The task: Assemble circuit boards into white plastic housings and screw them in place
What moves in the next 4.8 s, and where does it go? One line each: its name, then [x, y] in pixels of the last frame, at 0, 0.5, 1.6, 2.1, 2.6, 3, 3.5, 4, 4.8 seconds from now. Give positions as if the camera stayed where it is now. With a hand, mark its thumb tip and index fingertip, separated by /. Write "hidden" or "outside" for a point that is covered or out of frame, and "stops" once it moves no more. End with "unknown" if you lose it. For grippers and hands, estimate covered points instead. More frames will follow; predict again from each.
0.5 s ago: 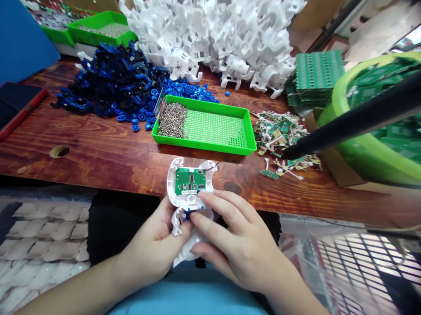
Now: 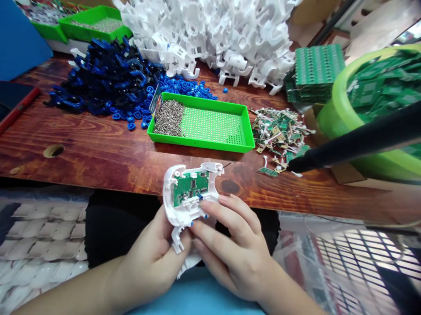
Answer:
white plastic housing with green main board: [189, 214] [190, 212] [191, 177] [193, 176] stops
small green circuit board with ribbon wire: [268, 171] [268, 171] [278, 172] [287, 183] [301, 235] [254, 242] [239, 241] [233, 244] [208, 244]
left hand: [191, 225]/[191, 188] [194, 223]/[195, 188] [200, 180]/[179, 144] unknown
right hand: [201, 242]/[194, 226] [201, 234]/[193, 223] [280, 182]/[275, 176] [290, 192]/[284, 187] [295, 233]/[290, 229] [251, 240]/[247, 243] [247, 251]/[262, 232] [235, 246]/[239, 239] [218, 251]/[214, 237]

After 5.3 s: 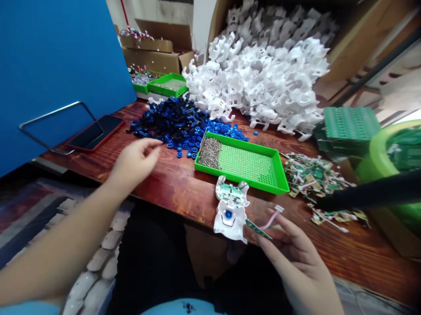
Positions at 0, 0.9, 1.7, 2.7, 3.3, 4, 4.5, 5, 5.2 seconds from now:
small green circuit board with ribbon wire: [259, 230] [263, 226] [245, 252] [241, 246] [237, 242] [245, 291] outside outside [251, 313]
dark blue curved plastic piece: hidden hidden hidden hidden [236, 249] [247, 283] [258, 303] [241, 296] [235, 293]
left hand: [165, 152]/[167, 147] [170, 143]/[167, 134] [239, 258]/[246, 241] [235, 250]/[244, 234] [232, 246]/[239, 234] [215, 287]/[243, 274] outside/[247, 314] outside/[241, 290] [243, 286]/[244, 250]
right hand: [262, 240]/[269, 215] [268, 238]/[274, 231] [256, 267]/[259, 255] [250, 261]/[250, 250] [248, 261]/[248, 249] [261, 295]/[287, 300] outside outside outside/[269, 312]

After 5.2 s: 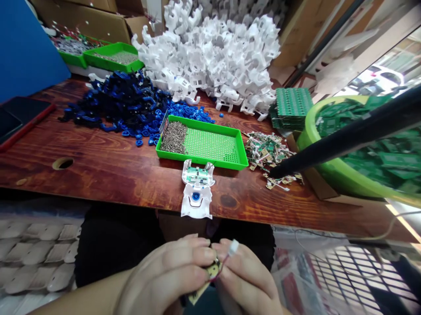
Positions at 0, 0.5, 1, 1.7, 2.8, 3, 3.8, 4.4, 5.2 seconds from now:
white plastic housing with green main board: [197, 189] [197, 189] [197, 189] [197, 189] [197, 189] [197, 189] [194, 190] [182, 196] [190, 215]
small green circuit board with ribbon wire: [205, 282] [197, 260] [198, 263] [205, 256] [218, 209] [207, 185] [197, 200] [184, 209] [189, 226]
dark blue curved plastic piece: [192, 268] [179, 267] [182, 267] [199, 258] [215, 216] [205, 191] [197, 206] [185, 216] [189, 231]
left hand: [197, 260]/[201, 227] [184, 264]/[201, 254] [177, 265]/[202, 255] [184, 258]/[205, 236] [187, 239]/[184, 199] [192, 221]/[177, 188] [204, 217]/[200, 193] [194, 212]/[184, 194] [193, 226]/[195, 209]
right hand: [228, 278]/[221, 274] [209, 255]/[219, 247] [208, 260]/[212, 258] [212, 260]/[210, 256] [218, 222]/[226, 204] [211, 201]/[215, 183] [204, 214]/[202, 195] [198, 219]/[188, 207] [197, 230]/[196, 214]

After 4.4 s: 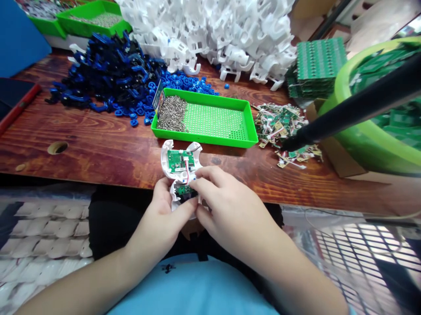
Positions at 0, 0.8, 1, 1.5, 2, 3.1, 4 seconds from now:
white plastic housing with green main board: [182, 177] [191, 196] [193, 201] [192, 198] [203, 201] [209, 178] [206, 181]
small green circuit board with ribbon wire: [185, 190] [190, 207] [190, 212] [189, 210] [199, 207] [209, 185] [205, 187]
dark blue curved plastic piece: [186, 197] [190, 212] [189, 217] [191, 217] [201, 219] [204, 190] [207, 192]
black electric screwdriver: [362, 107] [362, 107] [362, 107] [362, 107] outside [344, 12] [277, 73]
left hand: [195, 193]/[185, 175] [194, 207]/[197, 190] [194, 213]/[200, 190] [194, 210]/[200, 189] [205, 207]/[211, 198] [224, 178]/[218, 178] [216, 184]/[216, 176]
right hand: [200, 200]/[189, 188] [199, 211]/[197, 195] [198, 215]/[196, 201] [197, 214]/[195, 201] [338, 107]/outside [282, 52]/[286, 58] unknown

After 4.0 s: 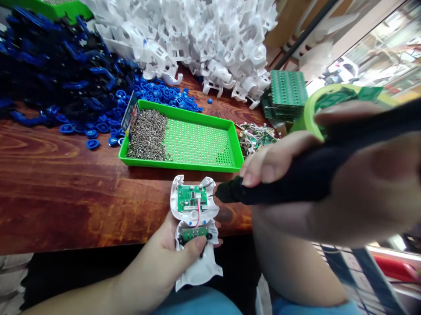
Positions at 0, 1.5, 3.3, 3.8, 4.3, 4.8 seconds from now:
black electric screwdriver: hidden [344, 118] hidden hidden [308, 131] [315, 82]

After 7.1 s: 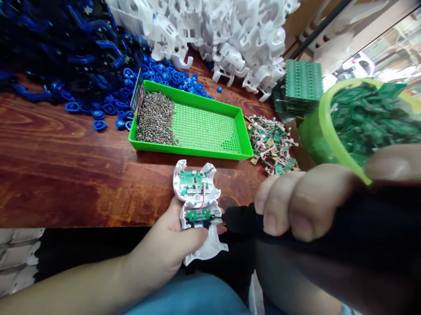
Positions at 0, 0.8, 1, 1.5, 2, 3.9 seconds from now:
black electric screwdriver: hidden [395, 116] [394, 40] hidden [397, 75] hidden
left hand: [214, 226]/[208, 188] [215, 224]/[208, 198] [214, 224]/[208, 198] [214, 224]/[207, 195] [219, 223]/[205, 196] [216, 232]/[205, 176]

